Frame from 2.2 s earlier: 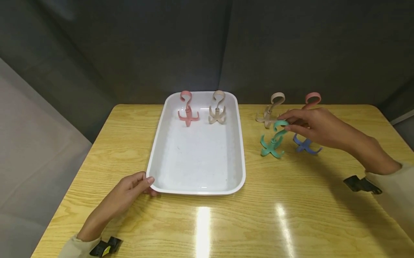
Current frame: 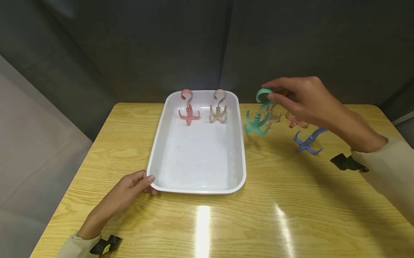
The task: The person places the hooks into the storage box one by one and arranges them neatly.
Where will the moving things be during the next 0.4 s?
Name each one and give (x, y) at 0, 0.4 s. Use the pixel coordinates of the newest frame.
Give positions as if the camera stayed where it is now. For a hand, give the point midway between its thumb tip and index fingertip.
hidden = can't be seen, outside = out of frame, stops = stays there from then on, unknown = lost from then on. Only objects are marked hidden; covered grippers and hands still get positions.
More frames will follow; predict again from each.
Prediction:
green plastic hook: (258, 117) (245, 115)
right hand: (271, 93) (257, 92)

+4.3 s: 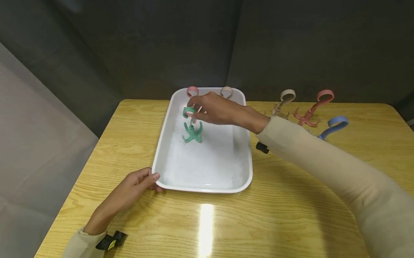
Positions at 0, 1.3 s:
right hand: (195, 115) (222, 116)

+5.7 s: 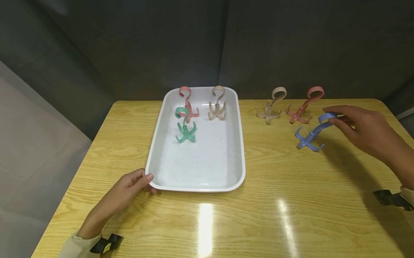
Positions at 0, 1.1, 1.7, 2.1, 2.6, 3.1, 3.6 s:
blue plastic hook: (314, 133) (313, 133) (307, 130) (299, 128) (287, 125) (275, 121) (260, 115)
right hand: (331, 117) (330, 115) (324, 111) (317, 109) (302, 106) (291, 98) (274, 91)

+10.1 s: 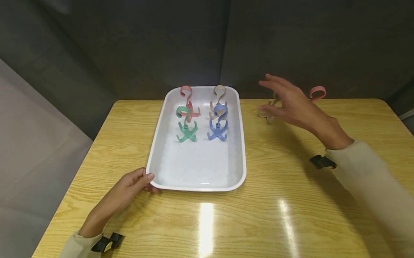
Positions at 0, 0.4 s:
right hand: (265, 98) (273, 93)

